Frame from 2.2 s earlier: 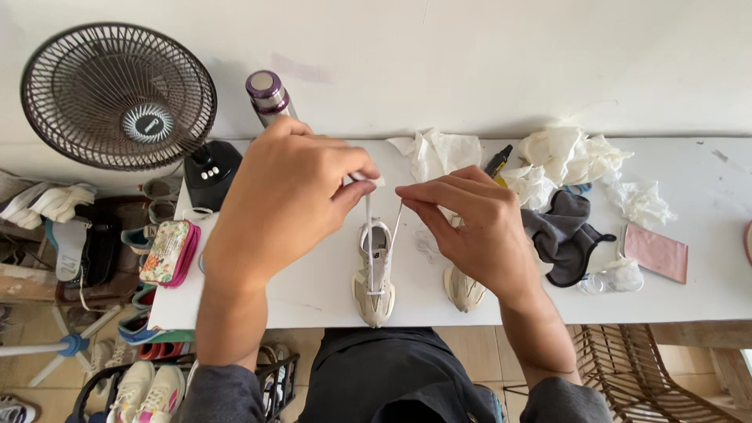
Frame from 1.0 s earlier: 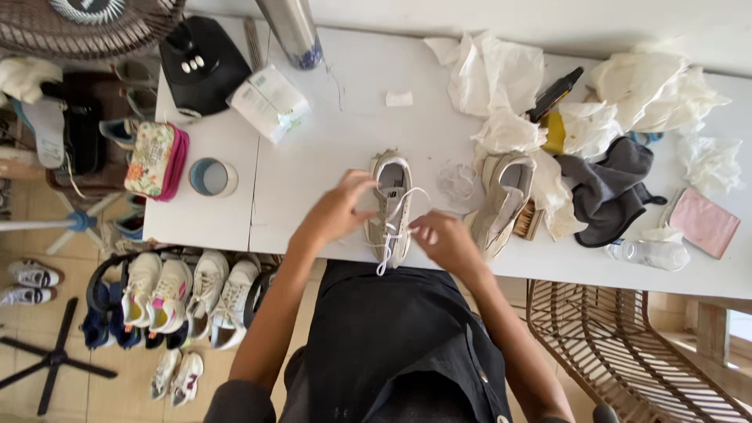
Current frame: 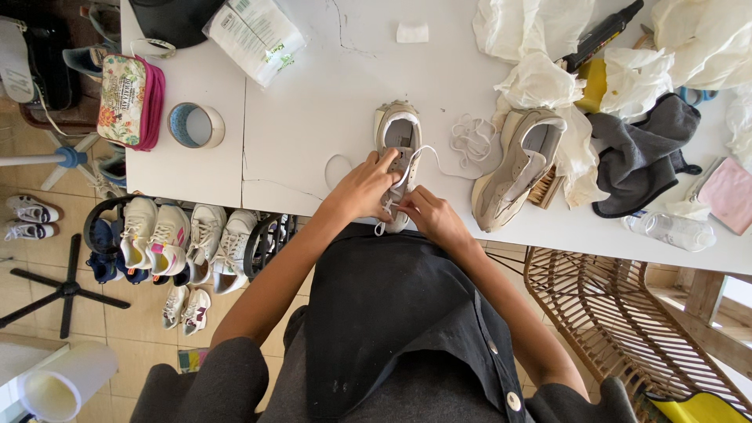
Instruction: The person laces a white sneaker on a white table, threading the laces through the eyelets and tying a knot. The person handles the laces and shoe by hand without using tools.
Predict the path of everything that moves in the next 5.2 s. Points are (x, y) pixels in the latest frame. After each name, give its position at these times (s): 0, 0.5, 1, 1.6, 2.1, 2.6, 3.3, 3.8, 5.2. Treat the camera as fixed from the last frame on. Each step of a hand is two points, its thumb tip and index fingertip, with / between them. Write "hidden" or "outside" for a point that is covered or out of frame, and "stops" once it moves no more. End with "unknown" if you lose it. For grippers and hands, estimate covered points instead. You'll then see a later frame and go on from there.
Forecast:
white shoelace: (395, 194) (394, 189) (396, 191) (393, 199) (401, 215) (446, 264) (474, 367) (488, 358) (414, 164)
left hand: (385, 222)/(388, 185) (392, 183)/(393, 178) (395, 167)/(399, 166) (398, 220)/(383, 206) (395, 231)/(387, 226) (378, 257)/(384, 280) (522, 270)/(549, 200) (545, 263)/(550, 226) (414, 189)/(396, 178)
right hand: (400, 207)/(403, 205) (391, 216)/(404, 197) (406, 210)/(414, 191) (400, 181)/(390, 159) (409, 243)/(414, 241) (468, 258)/(462, 257) (526, 226)/(609, 177) (530, 196)/(560, 182) (414, 197)/(415, 195)

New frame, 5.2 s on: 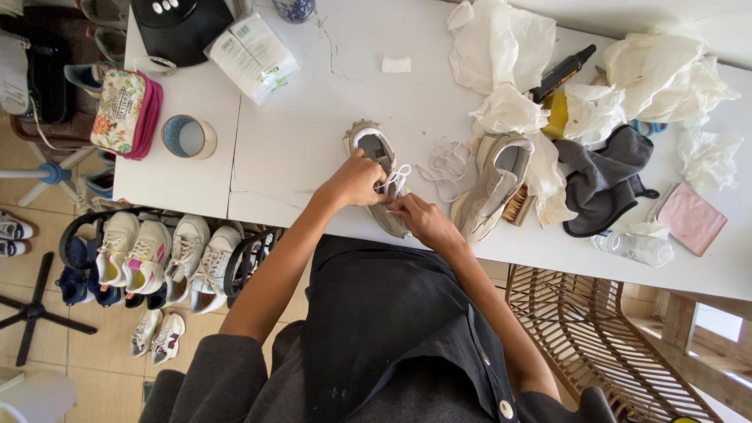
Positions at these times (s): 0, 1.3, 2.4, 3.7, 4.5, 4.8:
beige-white sneaker: (381, 179) (380, 179) (381, 177) (379, 198) stops
white shoelace: (395, 181) (396, 190) (391, 204) (422, 249) (421, 286) (427, 301)
left hand: (394, 205)/(378, 194) (389, 209)/(377, 196) (382, 224)/(376, 219) (357, 227)/(350, 277) (450, 231)/(451, 182) (467, 226)/(452, 190)
right hand: (394, 212)/(396, 210) (394, 214)/(392, 210) (394, 206)/(402, 190) (473, 235)/(460, 249) (464, 206)/(505, 161) (497, 207)/(513, 187)

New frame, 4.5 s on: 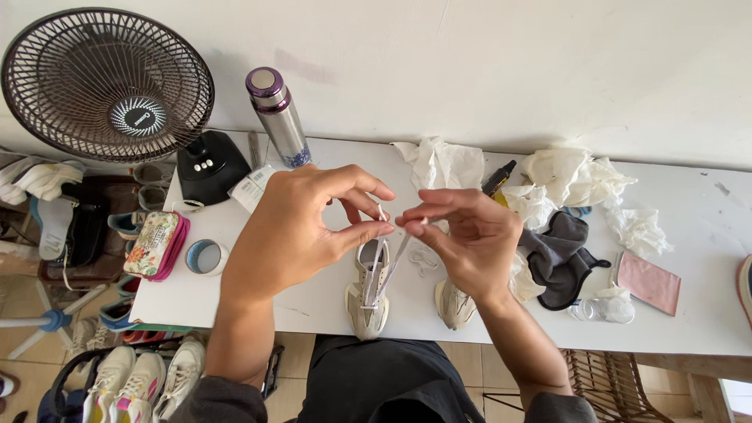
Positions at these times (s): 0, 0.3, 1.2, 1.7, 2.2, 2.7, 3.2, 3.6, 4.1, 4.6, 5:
white shoelace: (382, 264) (384, 266) (389, 280) (398, 284) (397, 276) (356, 303) (357, 307) (359, 309) (365, 305) (357, 308) (353, 307)
left hand: (395, 233)/(387, 202) (399, 223)/(387, 204) (412, 239)/(402, 226) (419, 241)/(409, 227) (417, 237)/(406, 223) (308, 296)/(306, 293) (355, 302)/(355, 296) (357, 300)/(357, 294) (361, 296)/(359, 290) (361, 300)/(359, 294) (355, 297)/(354, 290)
right hand: (405, 228)/(420, 197) (419, 218)/(427, 209) (427, 220)/(421, 218) (439, 228)/(432, 227) (428, 224)/(422, 224) (417, 269)/(415, 257) (372, 298)/(373, 304) (375, 300)/(375, 304) (371, 299)/(371, 298) (365, 301)/(366, 303) (365, 302)/(365, 300)

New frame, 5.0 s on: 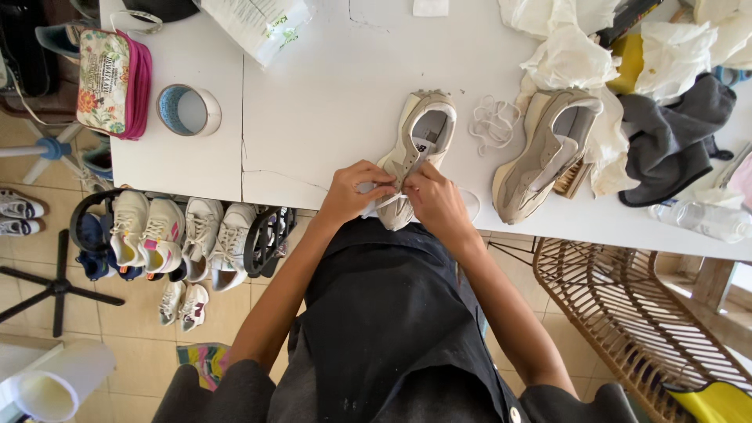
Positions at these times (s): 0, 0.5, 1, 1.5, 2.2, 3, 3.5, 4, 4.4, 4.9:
beige-white sneaker: (415, 159) (416, 155) (420, 155) (415, 154) (407, 161) (421, 136) (421, 136) (422, 134) (417, 139) (412, 143)
white shoelace: (391, 197) (389, 194) (396, 193) (381, 193) (389, 202) (407, 176) (402, 172) (403, 169) (409, 171) (406, 176)
left hand: (395, 187)/(395, 179) (373, 198)/(371, 200) (394, 189)/(382, 186) (384, 218)/(372, 186) (376, 220)/(369, 217) (409, 199)/(425, 160) (364, 155)/(371, 144) (407, 198)/(412, 163) (412, 178)/(405, 176) (404, 165)/(405, 170)
right hand: (405, 190)/(406, 187) (390, 201)/(405, 187) (395, 199)/(405, 191) (392, 198)/(405, 185) (405, 214)/(411, 195) (427, 192)/(417, 196) (441, 180)/(435, 181) (420, 173)/(414, 170) (424, 165)/(415, 156) (433, 171)/(425, 170)

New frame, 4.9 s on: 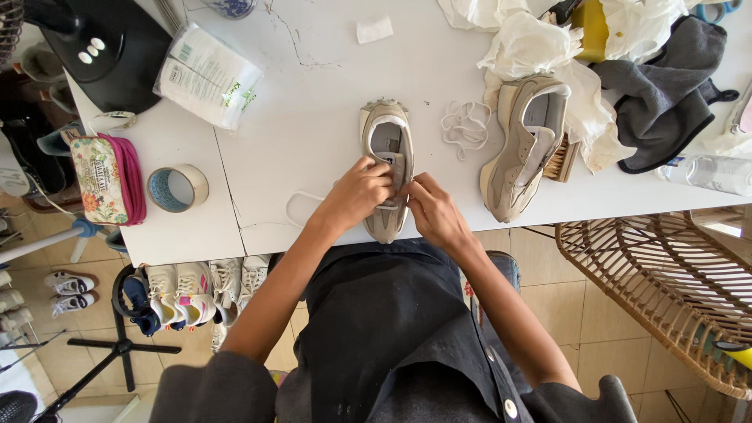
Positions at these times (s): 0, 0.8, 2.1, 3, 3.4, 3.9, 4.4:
beige-white sneaker: (387, 172) (388, 167) (383, 165) (374, 174) stops
white shoelace: (389, 204) (413, 196) (420, 187) (400, 209) (381, 213) (375, 213) (374, 224)
left hand: (386, 191)/(388, 197) (401, 204)/(391, 197) (391, 209)/(398, 196) (380, 225)/(368, 206) (368, 222)/(369, 200) (363, 211)/(351, 216) (328, 280)/(337, 279)
right hand: (411, 196)/(404, 197) (458, 189)/(452, 191) (461, 176)/(467, 179) (412, 216)/(419, 206) (388, 212)/(393, 210) (385, 214)/(393, 210) (410, 239)/(404, 232)

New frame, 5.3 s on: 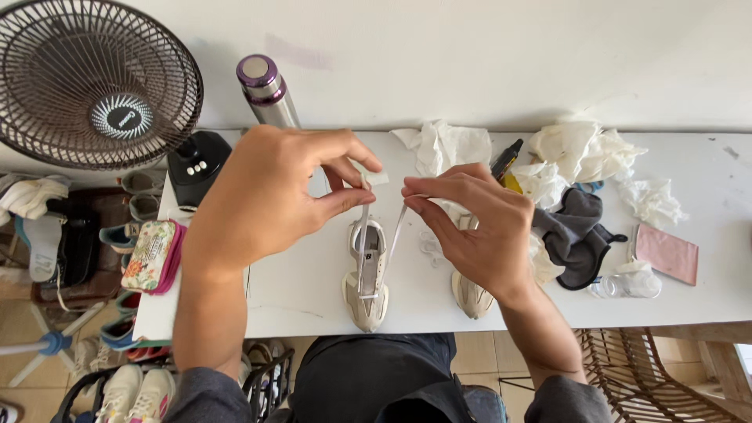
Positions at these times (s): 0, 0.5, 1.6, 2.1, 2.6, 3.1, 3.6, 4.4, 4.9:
white shoelace: (378, 249) (370, 262) (370, 291) (376, 291) (373, 290) (365, 288) stops
left hand: (378, 207)/(374, 172) (383, 219)/(373, 200) (306, 256)/(310, 240) (374, 289)/(372, 281) (369, 290)/(364, 289) (357, 322)/(358, 290) (369, 295)/(360, 294) (361, 293)/(360, 283) (362, 283)/(362, 278)
right hand: (407, 199)/(411, 184) (405, 192)/(410, 191) (436, 267)/(438, 250) (376, 301)/(387, 286) (374, 301)/(375, 288) (370, 297)/(375, 297) (377, 297)/(377, 294) (375, 313)/(369, 287) (373, 300)/(371, 281)

